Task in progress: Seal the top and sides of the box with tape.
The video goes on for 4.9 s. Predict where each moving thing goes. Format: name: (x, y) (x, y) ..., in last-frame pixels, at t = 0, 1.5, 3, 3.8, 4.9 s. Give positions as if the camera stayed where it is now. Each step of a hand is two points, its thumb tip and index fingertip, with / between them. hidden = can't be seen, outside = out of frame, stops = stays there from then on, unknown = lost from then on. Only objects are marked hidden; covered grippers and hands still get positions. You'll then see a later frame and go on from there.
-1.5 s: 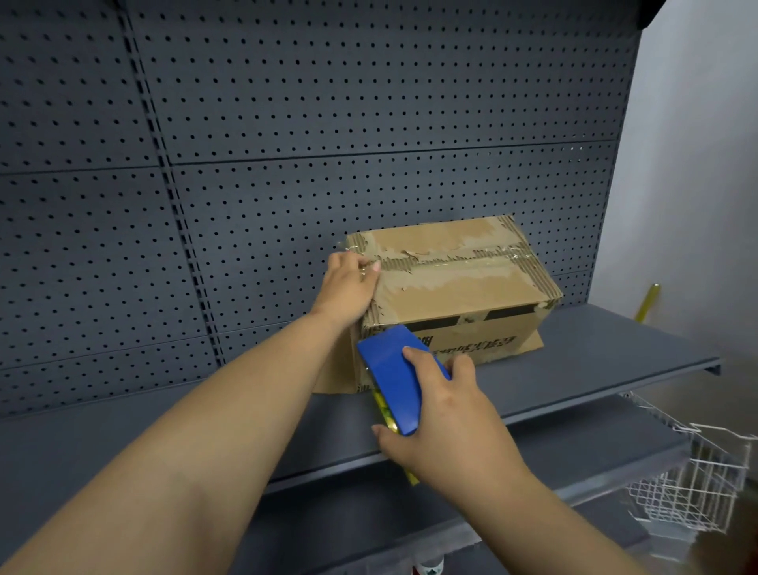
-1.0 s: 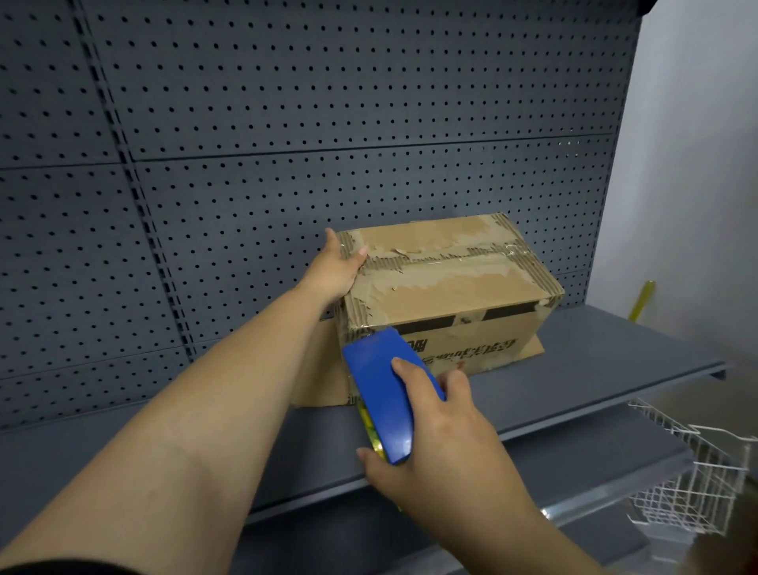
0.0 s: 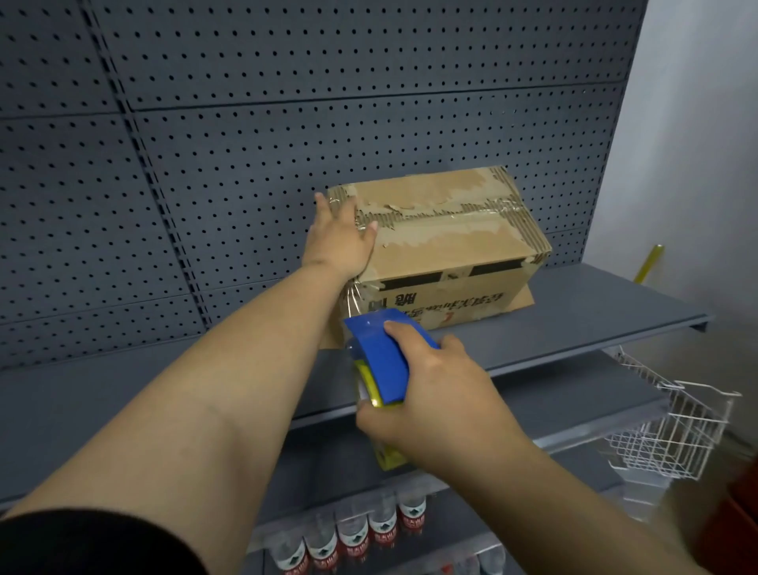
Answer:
blue tape dispenser with yellow roll: (386, 370) (434, 376) (536, 225) (587, 161) (599, 177)
left hand: (373, 219)/(355, 200) (374, 251)/(363, 219) (375, 211)/(367, 206) (534, 98)/(536, 123) (496, 119)/(494, 141)
right hand: (355, 399)/(375, 316) (413, 355)/(421, 305) (529, 244)/(545, 167) (569, 201)/(593, 144) (586, 190)/(604, 138)

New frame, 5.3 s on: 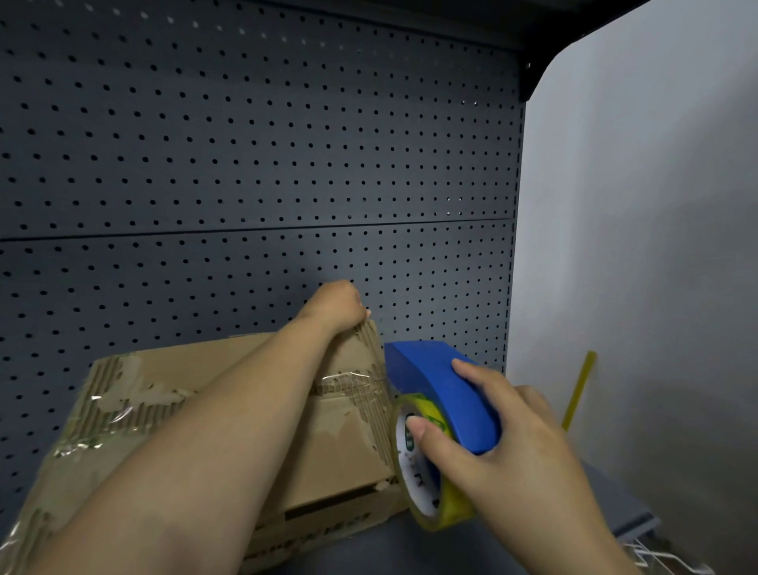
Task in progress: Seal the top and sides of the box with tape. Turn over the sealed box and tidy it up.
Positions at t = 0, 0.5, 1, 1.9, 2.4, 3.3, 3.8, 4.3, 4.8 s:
blue tape dispenser with yellow roll: (438, 421) (453, 425) (462, 435) outside outside outside outside (470, 449) (486, 461)
left hand: (363, 309)/(346, 318) (374, 308)/(380, 332) (383, 311)/(356, 308) (362, 336)/(355, 346) (388, 367)/(400, 364) (384, 393)/(374, 384) (377, 395)/(386, 374) (373, 392)/(365, 355) (363, 381)/(360, 353)
right hand: (410, 432)/(443, 342) (431, 425)/(452, 344) (412, 446)/(446, 346) outside/(481, 465) outside/(451, 467) outside/(412, 531) outside/(458, 508) (461, 484)/(450, 427) (431, 432)/(437, 402)

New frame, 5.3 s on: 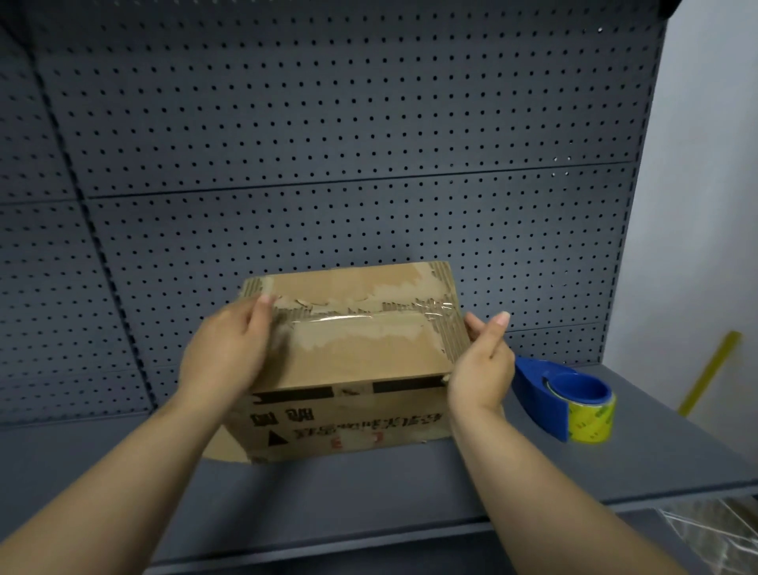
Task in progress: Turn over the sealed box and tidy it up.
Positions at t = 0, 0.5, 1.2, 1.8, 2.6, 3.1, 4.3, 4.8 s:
brown cardboard box: (353, 362) (347, 361) (352, 364) (350, 414) (358, 380) (352, 368) (365, 383) (359, 391)
left hand: (265, 289)/(273, 292) (172, 332)/(222, 320) (221, 273)/(259, 306) (167, 358)/(207, 359) (179, 344)/(214, 355) (216, 428)/(211, 393) (193, 424)/(252, 419) (191, 412)/(245, 438)
right hand: (508, 316)/(467, 309) (506, 324)/(469, 310) (447, 274)/(432, 318) (490, 389)/(469, 361) (462, 318)/(443, 355) (478, 361)/(449, 374) (490, 400)/(460, 405) (491, 362)/(465, 360)

